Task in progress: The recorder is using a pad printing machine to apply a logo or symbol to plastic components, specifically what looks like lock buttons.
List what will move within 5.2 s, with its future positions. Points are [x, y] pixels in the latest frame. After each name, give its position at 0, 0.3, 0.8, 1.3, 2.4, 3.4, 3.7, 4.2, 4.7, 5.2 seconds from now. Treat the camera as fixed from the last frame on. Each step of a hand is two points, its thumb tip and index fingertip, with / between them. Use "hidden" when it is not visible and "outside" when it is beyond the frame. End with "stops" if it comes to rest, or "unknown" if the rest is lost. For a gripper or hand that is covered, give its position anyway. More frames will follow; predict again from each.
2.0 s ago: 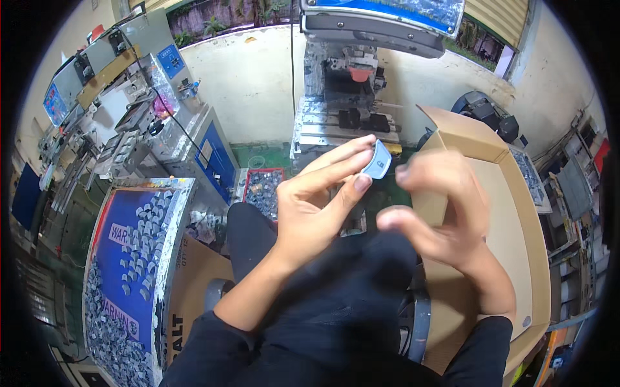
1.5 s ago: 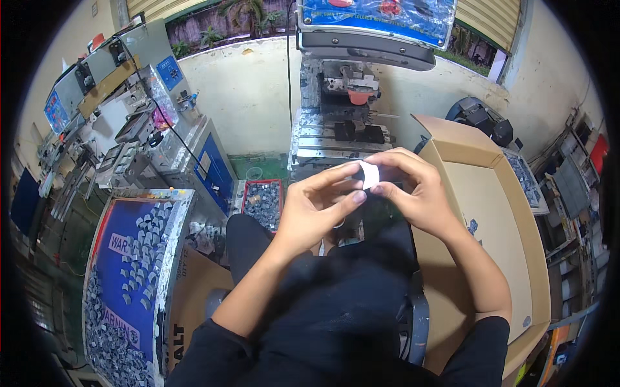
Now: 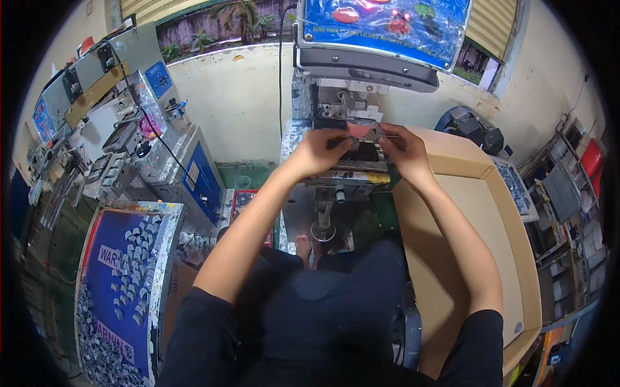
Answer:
gray plastic lock button: [376, 133] [369, 132] [354, 136] hidden hidden hidden hidden hidden [346, 148] [346, 140]
gray plastic lock button: hidden [355, 138] [340, 131] [337, 126] [208, 205] [178, 278] [176, 284] [181, 286] [340, 197] [383, 161]
left hand: [350, 144]/[346, 136] [355, 149]/[345, 133] [343, 135]/[333, 124] [344, 129]/[332, 121] [208, 215]/[213, 183] [188, 281]/[211, 237] [185, 286]/[214, 240] [197, 289]/[222, 240] [336, 211]/[341, 186] [347, 148]/[339, 129]
right hand: [381, 141]/[380, 127] [372, 138]/[370, 126] [359, 145]/[356, 132] [358, 146]/[355, 135] [395, 185]/[386, 158] [386, 187]/[380, 155] [386, 187]/[381, 156] [388, 184]/[382, 158] [347, 213]/[348, 182] [383, 168]/[382, 150]

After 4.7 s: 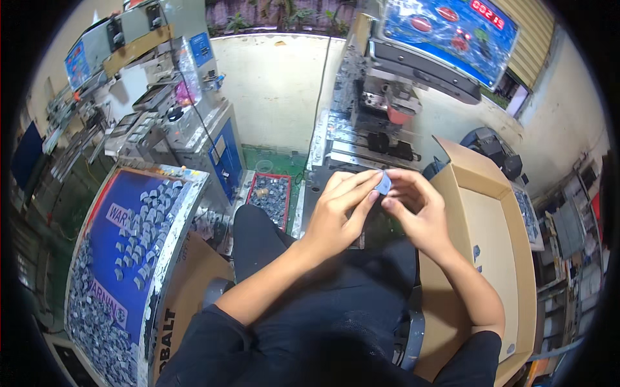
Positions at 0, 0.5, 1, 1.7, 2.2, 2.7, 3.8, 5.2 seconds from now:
gray plastic lock button: [392, 141] [389, 136] [386, 133] [378, 124] [375, 122] [317, 176] [297, 230] [173, 147]
gray plastic lock button: [384, 184] [421, 161] [406, 134] [390, 136] [393, 139] stops
left hand: [374, 198]/[382, 176] [387, 145]/[380, 126] [388, 137]/[381, 127] [381, 122]/[369, 123] [378, 123]/[367, 118] [316, 183]/[319, 153] [294, 245]/[320, 204] [177, 160]/[170, 138]
right hand: [383, 202]/[387, 174] [417, 169]/[418, 153] [406, 143]/[406, 128] [390, 147]/[389, 136] [390, 153]/[390, 132] [402, 197]/[405, 160] unknown

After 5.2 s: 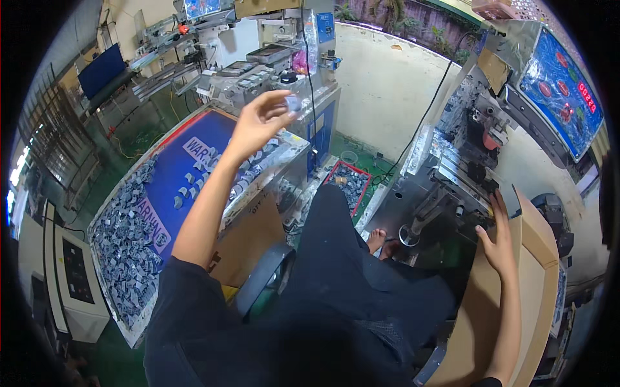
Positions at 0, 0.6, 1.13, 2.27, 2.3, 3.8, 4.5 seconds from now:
gray plastic lock button: [293, 104] [223, 143] hidden hidden hidden hidden hidden
gray plastic lock button: [488, 176] [488, 176] [488, 176] hidden hidden [476, 148] [424, 191]
gray plastic lock button: hidden hidden hidden [540, 243] [539, 238] [482, 171] [489, 176]
left hand: [294, 116]/[291, 94] [228, 146]/[218, 140] [224, 122]/[221, 121] [486, 189]/[480, 166] [484, 187]/[478, 164] [476, 149]/[473, 141] [407, 189]/[412, 179]
right hand: [482, 229]/[494, 197] [481, 229]/[494, 198] [526, 215]/[523, 213] [541, 238]/[540, 231] [541, 232]/[539, 225] [480, 174]/[483, 174] [464, 224]/[487, 195]

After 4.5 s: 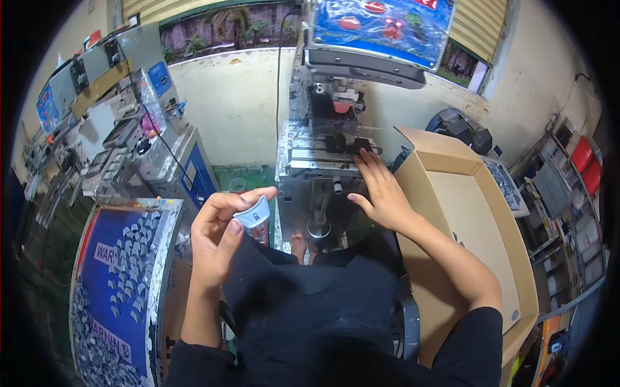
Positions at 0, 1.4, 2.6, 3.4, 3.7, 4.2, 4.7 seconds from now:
gray plastic lock button: [253, 214] [246, 224] [243, 238] [191, 192] [105, 217] [110, 260] [118, 264]
left hand: [240, 219]/[246, 205] [222, 234]/[232, 213] [211, 250]/[224, 228] [181, 215]/[177, 179] [109, 221]/[104, 214] [114, 258]/[107, 257] [122, 263]/[116, 262]
right hand: [352, 196]/[360, 158] [366, 190]/[363, 162] [295, 192]/[288, 171] [304, 190]/[293, 165] [347, 198]/[334, 174] [422, 188]/[414, 168] [442, 187]/[437, 169]

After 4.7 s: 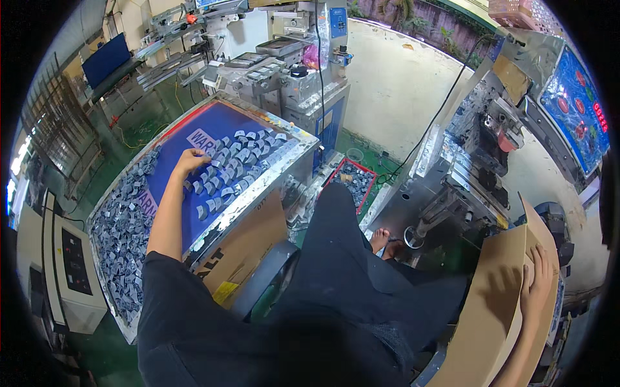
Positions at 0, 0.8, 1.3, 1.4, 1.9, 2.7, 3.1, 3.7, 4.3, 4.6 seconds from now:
gray plastic lock button: [497, 182] [497, 182] [497, 182] [497, 182] [497, 181] [498, 180] [495, 161] [493, 160] [493, 159] [486, 154]
gray plastic lock button: hidden hidden [528, 287] [534, 285] [528, 284] [545, 222] [521, 183] stops
left hand: [211, 158]/[205, 154] [273, 116]/[270, 117] [453, 149]/[453, 145] [462, 153]/[464, 148] [476, 160]/[476, 152] [489, 187]/[486, 170] [490, 159]/[480, 155] [489, 160]/[479, 155] [491, 157]/[478, 153] [484, 152]/[470, 148]
right hand: [530, 267]/[535, 249] [502, 305]/[508, 290] [515, 292]/[525, 291] [518, 287]/[529, 290] [512, 287]/[523, 279] [531, 226]/[536, 221] [498, 184]/[498, 177] [495, 184]/[495, 180] [495, 176]/[494, 180] [490, 169]/[487, 175]

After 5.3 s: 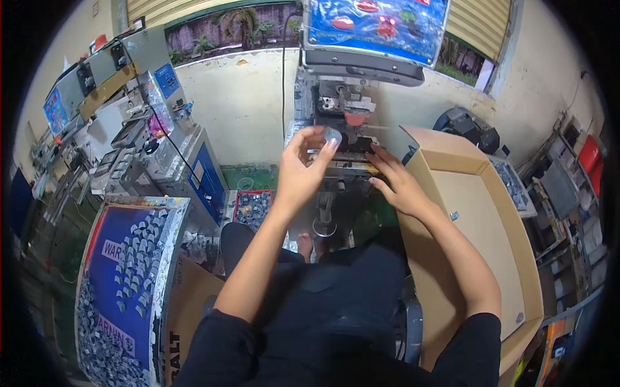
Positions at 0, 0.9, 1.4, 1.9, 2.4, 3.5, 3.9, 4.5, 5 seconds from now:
gray plastic lock button: [332, 136] [387, 236] [389, 242] [364, 162] [389, 150] [347, 134] [346, 137] [342, 143] [342, 143]
gray plastic lock button: [353, 139] [353, 139] [353, 139] [353, 139] hidden [337, 120] [336, 129] [302, 216] [302, 246]
left hand: [334, 142]/[325, 131] [353, 250]/[365, 206] [359, 258]/[373, 214] [346, 170]/[349, 153] [348, 142]/[341, 127] [336, 114]/[331, 121] [333, 130]/[332, 119] [311, 223]/[326, 181] [309, 238]/[334, 205]
right hand: [371, 182]/[369, 156] [369, 184]/[368, 154] [368, 184]/[367, 155] [357, 182]/[357, 157] [382, 153]/[382, 140] [349, 143]/[349, 134] [350, 146]/[350, 133] [365, 192]/[370, 154] [363, 195]/[369, 154]

